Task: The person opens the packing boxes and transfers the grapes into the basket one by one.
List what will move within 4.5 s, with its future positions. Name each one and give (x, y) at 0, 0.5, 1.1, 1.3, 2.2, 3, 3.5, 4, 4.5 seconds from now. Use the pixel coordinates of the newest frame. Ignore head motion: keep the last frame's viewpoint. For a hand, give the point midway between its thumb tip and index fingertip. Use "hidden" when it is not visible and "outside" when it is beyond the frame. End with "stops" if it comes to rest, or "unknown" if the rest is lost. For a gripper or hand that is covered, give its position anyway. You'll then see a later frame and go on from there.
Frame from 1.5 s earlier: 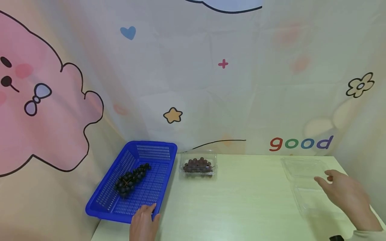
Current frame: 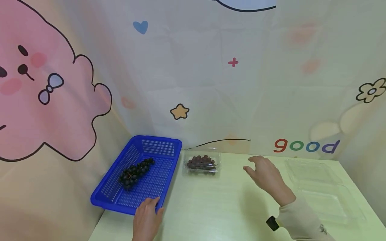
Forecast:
right hand: (245, 162) (233, 162) (227, 165) (226, 165) (220, 162) (221, 163) (220, 166) (221, 167) (223, 169)

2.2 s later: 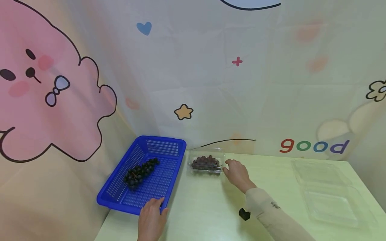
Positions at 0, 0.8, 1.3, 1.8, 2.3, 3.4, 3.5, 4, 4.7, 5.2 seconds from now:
clear plastic clamshell box of purple grapes: (206, 162) (206, 162) (207, 162) (206, 162) (208, 165) (213, 173) (214, 173) (216, 178) (220, 187) (222, 195)
right hand: (225, 163) (225, 163) (225, 166) (225, 167) (227, 170) (234, 178) (235, 180) (237, 186) (239, 196) (243, 204)

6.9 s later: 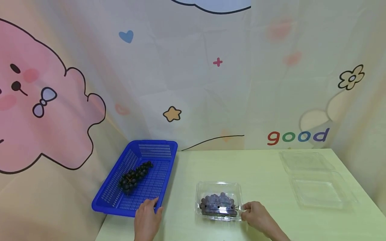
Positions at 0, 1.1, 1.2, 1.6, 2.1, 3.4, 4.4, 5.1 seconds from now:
left hand: (165, 198) (165, 198) (165, 197) (165, 193) (176, 195) (196, 206) (199, 206) (200, 206)

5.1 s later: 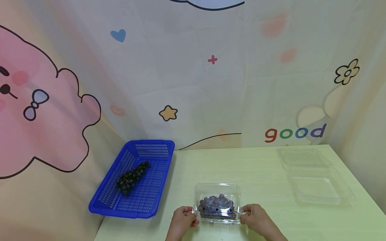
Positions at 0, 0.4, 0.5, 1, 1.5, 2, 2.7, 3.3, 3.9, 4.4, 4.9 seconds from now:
right hand: (239, 210) (239, 209) (239, 208) (240, 204) (237, 200) (224, 199) (208, 201) (200, 202) (199, 206) stops

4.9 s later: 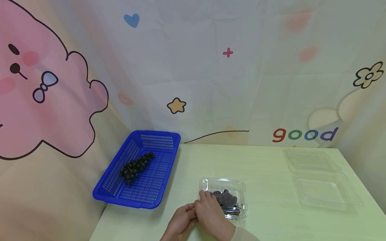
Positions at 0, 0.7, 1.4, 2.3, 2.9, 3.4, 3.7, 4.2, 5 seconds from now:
right hand: (202, 203) (202, 202) (203, 202) (203, 203) (203, 200) (206, 195) (214, 193) (219, 195) (230, 195)

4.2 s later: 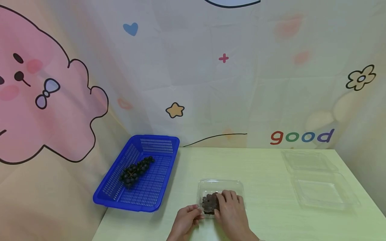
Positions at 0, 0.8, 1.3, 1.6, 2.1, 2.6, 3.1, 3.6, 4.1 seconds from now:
right hand: (218, 197) (229, 197) (230, 198) (230, 198) (230, 198) (231, 199) (237, 197) (237, 192) (238, 181)

